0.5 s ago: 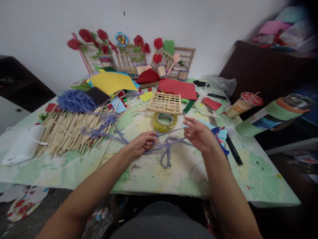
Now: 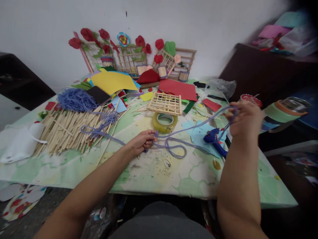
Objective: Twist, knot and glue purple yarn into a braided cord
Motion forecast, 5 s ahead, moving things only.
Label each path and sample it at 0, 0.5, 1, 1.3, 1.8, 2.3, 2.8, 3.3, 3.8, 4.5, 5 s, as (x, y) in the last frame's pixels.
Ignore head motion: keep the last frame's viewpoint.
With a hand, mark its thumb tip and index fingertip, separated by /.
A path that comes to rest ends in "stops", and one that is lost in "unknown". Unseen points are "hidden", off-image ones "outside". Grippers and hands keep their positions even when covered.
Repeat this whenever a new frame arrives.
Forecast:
purple yarn cord: (157, 135) (158, 136) (156, 135) (157, 135) (156, 139) (159, 144) (161, 146) (161, 146) (166, 136) (165, 138) (166, 139)
yellowish tape roll: (165, 122) (165, 122) (165, 122) (165, 122) (165, 122) (165, 122) (165, 122) (167, 111) (162, 109) (161, 117) (162, 117)
wooden stick lattice: (165, 104) (165, 104) (165, 104) (165, 104) (165, 104) (165, 104) (165, 104) (164, 96) (157, 96) (158, 100) (159, 99)
left hand: (156, 139)/(155, 133) (157, 138)/(157, 134) (156, 138)/(157, 132) (157, 142)/(161, 133) (156, 145)/(155, 149) (160, 160)/(155, 157) (160, 130)/(164, 122) (159, 118)/(162, 113) (154, 116)/(156, 111) (157, 124)/(158, 119) (159, 127)/(161, 121)

